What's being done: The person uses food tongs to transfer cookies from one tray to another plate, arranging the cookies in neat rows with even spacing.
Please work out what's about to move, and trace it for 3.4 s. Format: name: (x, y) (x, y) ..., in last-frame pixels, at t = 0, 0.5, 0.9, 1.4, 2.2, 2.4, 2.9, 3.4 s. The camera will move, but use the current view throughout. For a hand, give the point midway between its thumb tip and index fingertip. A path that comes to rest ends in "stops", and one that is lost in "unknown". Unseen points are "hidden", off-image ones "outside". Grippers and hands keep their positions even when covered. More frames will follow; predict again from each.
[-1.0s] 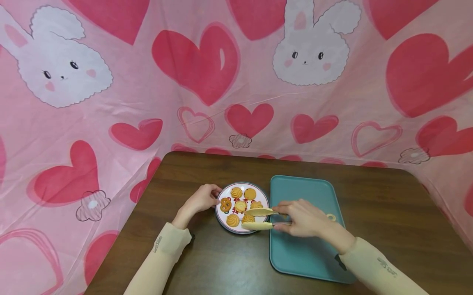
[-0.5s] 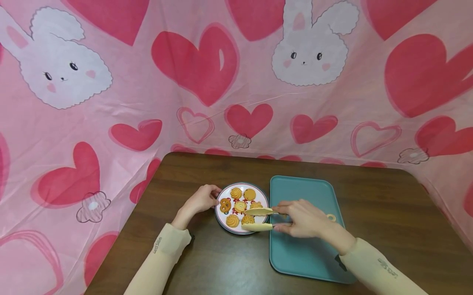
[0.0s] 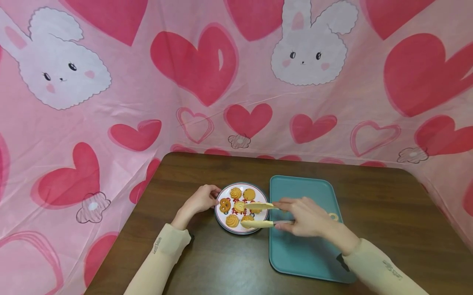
yellow-tipped food tongs: (281, 216) (295, 203) (314, 190) (351, 188) (374, 211) (374, 213) (370, 215) (369, 217)
right hand: (275, 218) (289, 205) (312, 191) (350, 186) (373, 208) (377, 210) (376, 214) (374, 215)

